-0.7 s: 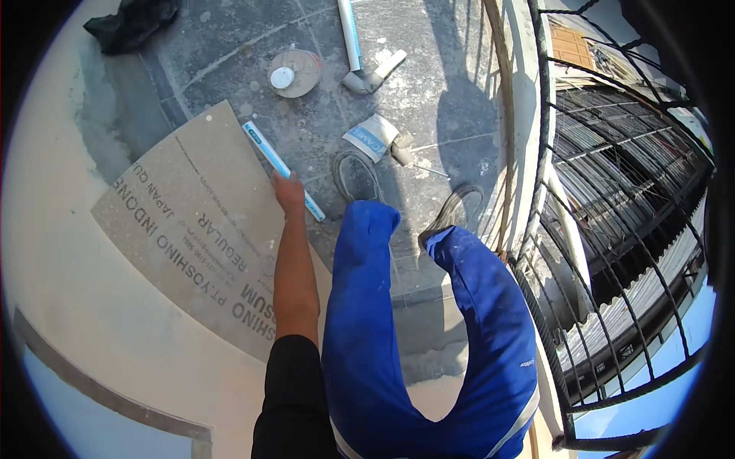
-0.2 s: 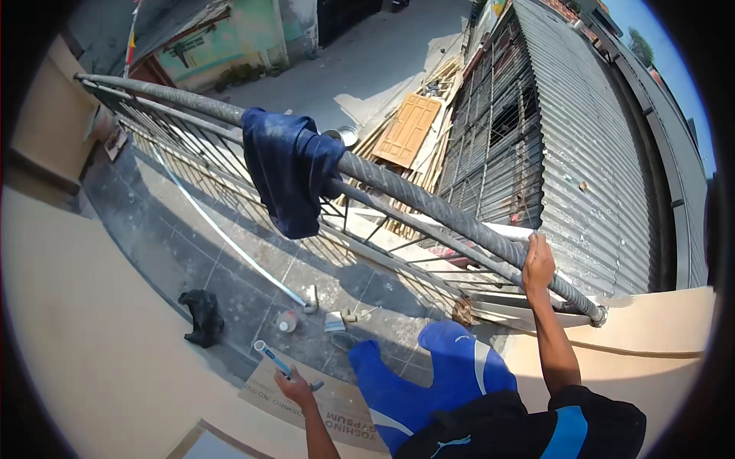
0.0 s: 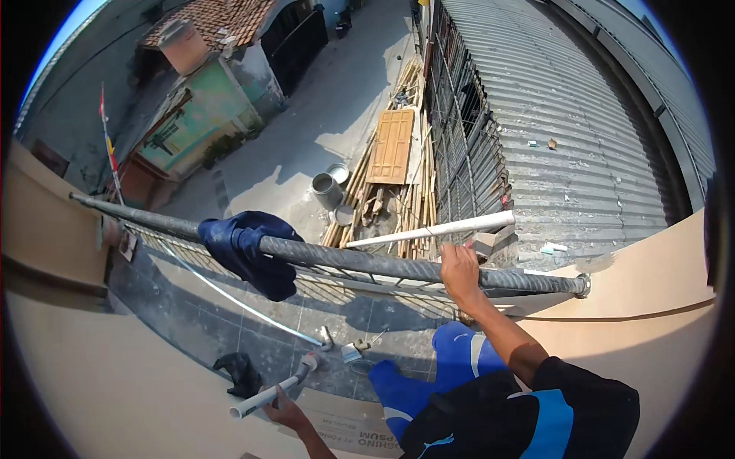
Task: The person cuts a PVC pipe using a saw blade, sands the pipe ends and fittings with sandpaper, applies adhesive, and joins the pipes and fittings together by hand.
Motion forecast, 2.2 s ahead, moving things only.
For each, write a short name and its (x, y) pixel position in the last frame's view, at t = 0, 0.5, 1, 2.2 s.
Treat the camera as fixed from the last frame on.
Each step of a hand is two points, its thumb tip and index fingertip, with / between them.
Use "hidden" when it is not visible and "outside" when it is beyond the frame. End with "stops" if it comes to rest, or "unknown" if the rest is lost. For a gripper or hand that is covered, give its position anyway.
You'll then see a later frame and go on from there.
short white PVC pipe with gray elbow fitting: (273, 394) (408, 247) (498, 237) (513, 195)
thin dark hacksaw blade: hidden (566, 177) (561, 205) (519, 242)
left hand: (276, 388)/(262, 388) (410, 257)/(369, 251) (499, 236)/(504, 217) (471, 117)/(464, 112)
right hand: (442, 249)/(446, 253) (568, 210)/(560, 219) (564, 233)/(556, 246) (537, 270)/(538, 248)

